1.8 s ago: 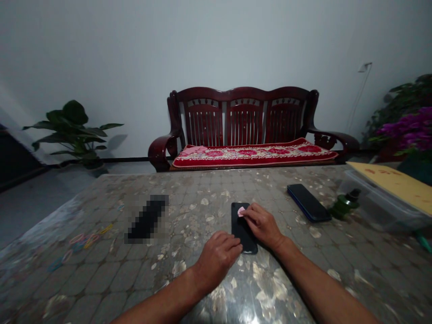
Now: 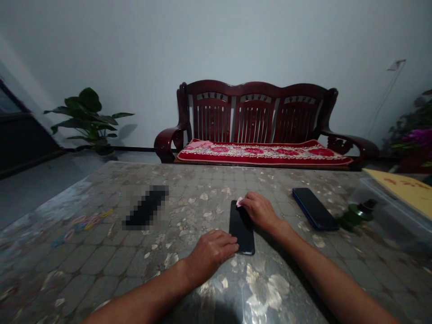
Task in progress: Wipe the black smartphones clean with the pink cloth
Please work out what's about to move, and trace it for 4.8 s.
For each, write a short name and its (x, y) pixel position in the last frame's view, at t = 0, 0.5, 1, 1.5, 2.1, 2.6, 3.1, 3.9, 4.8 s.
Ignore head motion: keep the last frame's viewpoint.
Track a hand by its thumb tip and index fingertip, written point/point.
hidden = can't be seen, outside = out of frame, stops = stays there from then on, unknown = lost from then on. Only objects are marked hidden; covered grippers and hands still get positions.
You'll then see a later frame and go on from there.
black smartphone with iridescent patterned back: (242, 227) (242, 226) (243, 212) (243, 212) (243, 211) (243, 211) (244, 212) (239, 213) (229, 216)
small pink cloth: (240, 202) (241, 209) (240, 196) (241, 203) (244, 202) (243, 202) (249, 196) (258, 189) (252, 195)
left hand: (237, 254)/(239, 249) (237, 252)/(238, 248) (242, 234)/(241, 231) (240, 235)/(241, 227) (239, 234)/(239, 226) (239, 234)/(238, 226) (229, 212)/(238, 209) (226, 211)/(245, 198) (219, 226)/(224, 197)
right hand: (242, 206)/(238, 209) (245, 210)/(239, 213) (244, 198)/(238, 199) (246, 205)/(240, 208) (247, 205)/(244, 207) (246, 204)/(242, 208) (253, 201)/(247, 202) (259, 191)/(255, 192) (253, 197)/(250, 198)

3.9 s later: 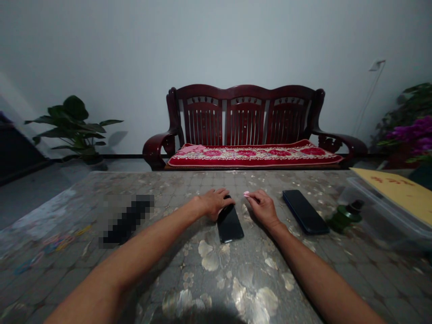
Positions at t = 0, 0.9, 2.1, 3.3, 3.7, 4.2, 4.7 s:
black smartphone with iridescent patterned back: (229, 220) (218, 224) (219, 220) (217, 214) (217, 212) (217, 212) (223, 213)
small pink cloth: (246, 193) (240, 201) (236, 202) (234, 217) (231, 217) stops
left hand: (215, 218)/(234, 204) (207, 236)/(212, 204) (212, 232)/(211, 198) (206, 224)/(205, 195) (207, 224)/(205, 195) (208, 224)/(206, 194) (216, 227)/(213, 196)
right hand: (248, 196)/(244, 197) (241, 203)/(238, 204) (237, 205)/(234, 207) (240, 219)/(233, 222) (236, 220)/(230, 221) stops

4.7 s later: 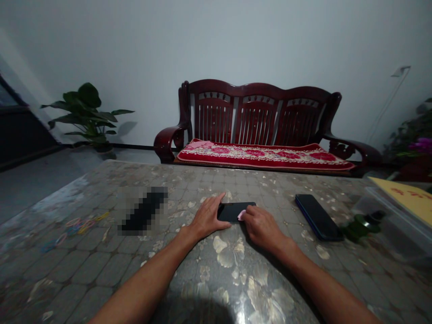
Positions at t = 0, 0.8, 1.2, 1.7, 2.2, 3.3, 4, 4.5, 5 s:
black smartphone with iridescent patterned back: (236, 212) (234, 212) (234, 213) (234, 213) (237, 210) (236, 200) (237, 203) (230, 213) (231, 217)
small pink cloth: (242, 215) (248, 207) (246, 207) (249, 204) (252, 200) (254, 191) (252, 194) (246, 209) (241, 206)
left hand: (229, 225)/(227, 194) (226, 231)/(226, 194) (224, 227)/(229, 199) (223, 224)/(231, 204) (223, 219)/(231, 210) (220, 202)/(222, 202) (220, 196)/(223, 193) (218, 193)/(219, 187) (226, 195)/(228, 189)
right hand: (249, 221)/(241, 220) (252, 212)/(245, 211) (251, 210)/(244, 210) (253, 208)/(246, 206) (254, 202)/(249, 201) (255, 198)/(250, 193) (255, 200)/(249, 196) (245, 208)/(241, 215) (246, 210)/(239, 207)

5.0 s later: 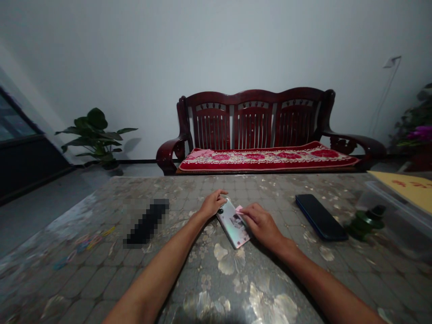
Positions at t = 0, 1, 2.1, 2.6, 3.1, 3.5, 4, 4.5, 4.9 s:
black smartphone with iridescent patterned back: (232, 223) (241, 229) stops
left hand: (226, 201)/(228, 195) (240, 205)/(241, 198) (242, 247)/(234, 223) stops

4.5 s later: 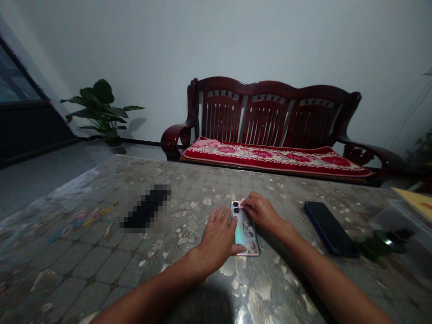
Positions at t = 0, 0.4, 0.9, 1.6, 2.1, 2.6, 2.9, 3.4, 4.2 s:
small pink cloth: (242, 204) (242, 208) (233, 205) (241, 202) (230, 205) (230, 204) (231, 204) (237, 209) (248, 217)
right hand: (245, 208)/(240, 210) (246, 210)/(241, 211) (239, 207)/(234, 209) (246, 202)/(241, 205) (233, 202)/(231, 207) (235, 201)/(234, 206) (234, 202)/(233, 206) (245, 200)/(244, 204) (252, 219)/(247, 219)

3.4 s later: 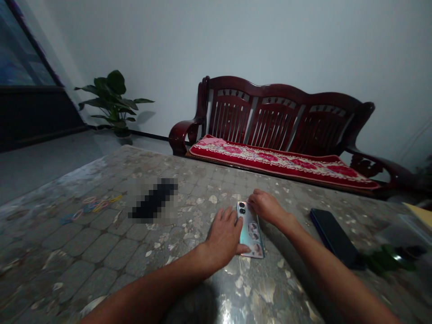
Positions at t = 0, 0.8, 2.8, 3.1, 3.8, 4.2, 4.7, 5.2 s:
black smartphone with iridescent patterned back: (249, 230) (249, 230) hidden (239, 211) (231, 212) (241, 206) (240, 184) (234, 187)
small pink cloth: (242, 209) (253, 218) (257, 224) (250, 229) (256, 219) (258, 197) (276, 194) (254, 193)
right hand: (251, 202)/(249, 205) (257, 221)/(252, 220) (256, 211)/(257, 217) (250, 217)/(251, 220) (256, 208)/(253, 211) (261, 196)/(257, 199) (276, 192)/(273, 194) (256, 198)/(250, 191)

